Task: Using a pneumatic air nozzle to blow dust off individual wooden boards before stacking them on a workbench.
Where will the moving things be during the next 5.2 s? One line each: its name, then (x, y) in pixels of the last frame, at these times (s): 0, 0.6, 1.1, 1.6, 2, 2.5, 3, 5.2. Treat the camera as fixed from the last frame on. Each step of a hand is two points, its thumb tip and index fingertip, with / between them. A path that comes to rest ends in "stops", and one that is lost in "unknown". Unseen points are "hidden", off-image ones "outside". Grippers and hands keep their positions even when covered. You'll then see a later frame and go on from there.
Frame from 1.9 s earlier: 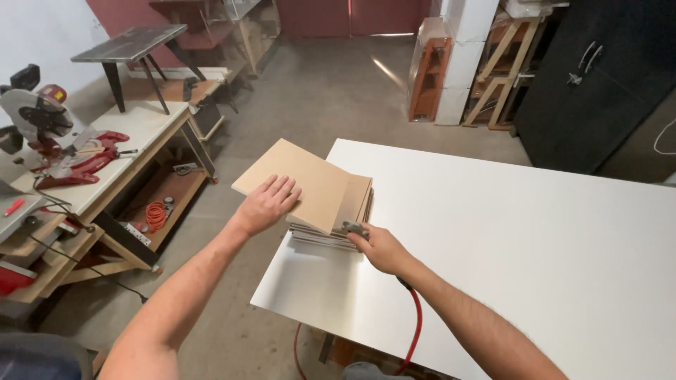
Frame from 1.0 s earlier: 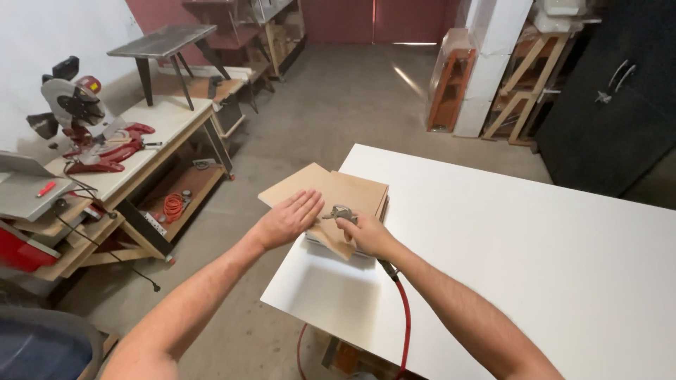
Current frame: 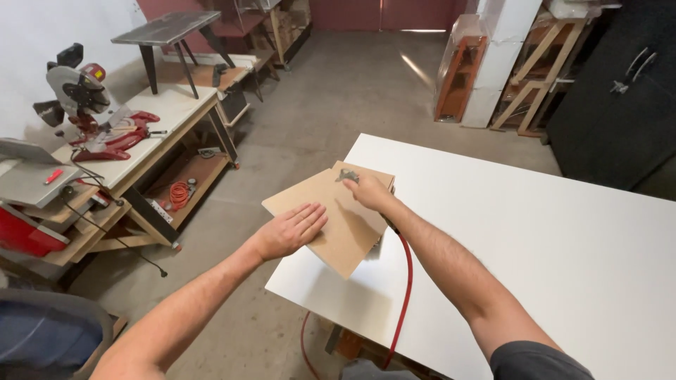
metal air blow gun with red hose: (350, 176) (390, 185) (360, 218) (328, 169) (349, 219) (405, 245) (510, 327) outside
square tan MDF board: (330, 221) (311, 196) (304, 196) (316, 204) (314, 205) (339, 211) (390, 252) outside
left hand: (318, 230)/(328, 215) (299, 214)/(309, 197) (303, 205)/(309, 188) (313, 219)/(322, 205) (310, 215)/(317, 201) (325, 225)/(332, 217) (373, 279)/(364, 278) outside
right hand: (345, 173)/(352, 180) (378, 196)/(384, 206) (351, 214)/(360, 226) (321, 182)/(329, 193) (345, 218)/(353, 231) (399, 249)/(405, 267) (516, 324)/(510, 320) outside

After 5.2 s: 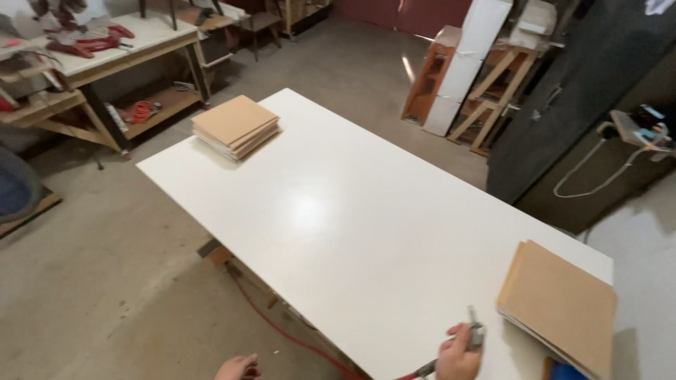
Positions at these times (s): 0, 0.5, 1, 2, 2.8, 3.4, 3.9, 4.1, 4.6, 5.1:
metal air blow gun with red hose: (474, 334) (47, 308) (292, 172) (233, 140) (249, 156) (220, 140) (227, 117) (220, 110) (237, 105) (214, 105)
square tan MDF board: (236, 118) (236, 118) (236, 118) (236, 118) (245, 141) (217, 131) (212, 96) (208, 99) (195, 116) (193, 132)
right hand: (469, 325)/(457, 329) (42, 317)/(57, 290) (289, 172)/(284, 178) (228, 139)/(235, 146) (242, 154)/(247, 166) (213, 135)/(220, 147) (217, 113)/(226, 127) (209, 109)/(219, 119) (228, 103)/(234, 117) (208, 105)/(211, 122)

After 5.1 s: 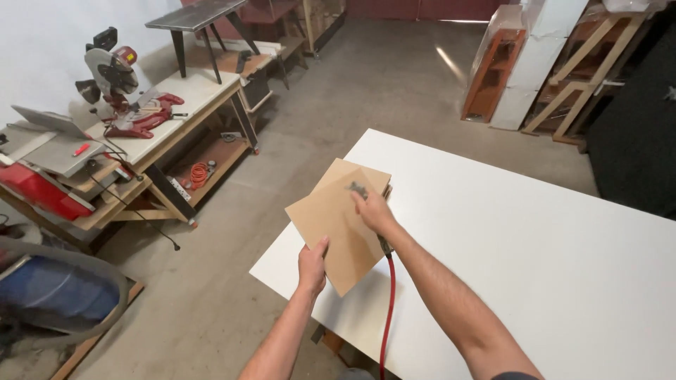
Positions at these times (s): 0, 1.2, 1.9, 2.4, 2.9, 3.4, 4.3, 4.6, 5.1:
metal air blow gun with red hose: (358, 190) (384, 252) (356, 205) (360, 258) (363, 251) (372, 231) (330, 192) (321, 183) (346, 182)
square tan MDF board: (340, 229) (327, 225) (320, 241) (331, 215) (311, 184) (315, 197) (316, 219) (316, 229) (319, 229)
left hand: (327, 236)/(324, 235) (306, 231)/(305, 229) (303, 249)/(301, 247) (312, 226)/(307, 218) (304, 203)/(314, 200) (308, 215)/(318, 202) (310, 230)/(325, 219) (304, 237)/(323, 226) (301, 238)/(316, 227)
right hand: (351, 192)/(356, 211) (376, 254)/(382, 266) (344, 207)/(353, 217) (350, 261)/(361, 272) (353, 256)/(360, 271) (361, 232)/(369, 251) (323, 198)/(331, 213) (313, 188)/(324, 201) (338, 187)/(344, 196)

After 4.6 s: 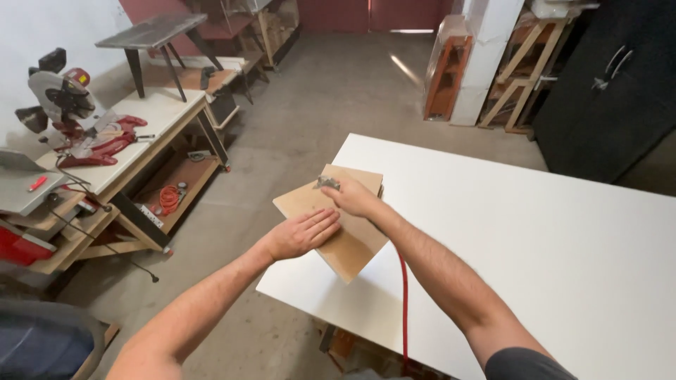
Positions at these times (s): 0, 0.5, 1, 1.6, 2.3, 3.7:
metal air blow gun with red hose: (327, 184) (349, 180) (378, 207) (353, 230) (435, 254) outside
square tan MDF board: (333, 227) (335, 227) (314, 215) (322, 213) (370, 241) outside
left hand: (323, 236)/(339, 224) (317, 238)/(331, 226) (303, 228)/(312, 214) (313, 228)/(323, 214) (344, 242)/(341, 251) outside
right hand: (321, 189)/(331, 201) (343, 186)/(348, 194) (372, 214)/(379, 224) (341, 233)/(352, 252) (426, 257)/(428, 261) outside

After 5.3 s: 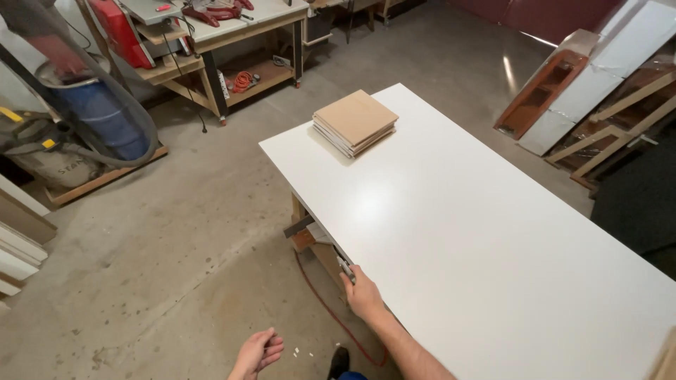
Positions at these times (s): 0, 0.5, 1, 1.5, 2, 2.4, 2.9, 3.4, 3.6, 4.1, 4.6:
metal air blow gun with red hose: (346, 270) (399, 178) (409, 174) (365, 153) (371, 156) (359, 156) (359, 145) (372, 130) (371, 127) (346, 121) (337, 110)
square tan MDF board: (356, 116) (356, 116) (356, 116) (356, 116) (354, 109) (347, 105) (339, 102) (353, 89) (350, 94) (346, 109) (315, 113)
right hand: (346, 270)/(347, 272) (380, 179)/(374, 175) (399, 174)/(394, 183) (363, 151)/(362, 162) (368, 150)/(371, 161) (355, 151)/(359, 163) (355, 144)/(349, 152) (362, 127)/(358, 143) (361, 123)/(361, 138) (337, 121)/(341, 132) (334, 106)/(338, 118)

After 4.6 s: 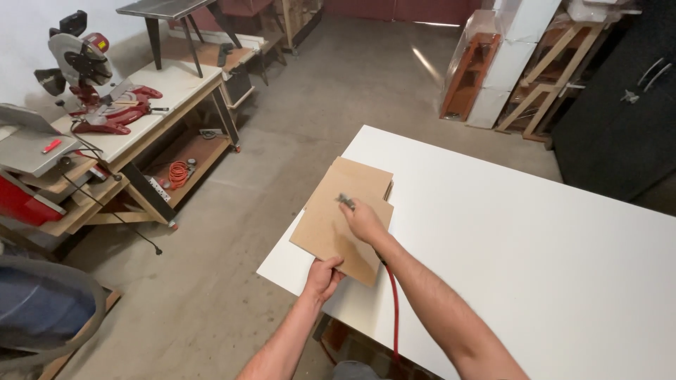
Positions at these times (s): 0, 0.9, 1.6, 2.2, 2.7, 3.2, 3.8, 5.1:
metal air blow gun with red hose: (346, 202) (374, 235) (371, 198) (391, 240) (414, 221) (378, 218) (362, 194) (363, 214)
square tan MDF board: (340, 230) (323, 223) (335, 236) (338, 218) (325, 180) (317, 195) (322, 213) (300, 211)
left hand: (343, 256)/(334, 242) (323, 253)/(316, 240) (331, 258)/(323, 246) (319, 229)/(322, 224) (322, 199)/(334, 192) (320, 209)/(324, 194) (326, 227)/(332, 210) (302, 225)/(310, 212)
right hand: (344, 201)/(350, 209) (369, 229)/(376, 240) (366, 195)/(370, 202) (373, 246)/(380, 256) (405, 226)/(400, 232) (363, 227)/(369, 240) (353, 200)/(354, 213) (361, 216)/(366, 227)

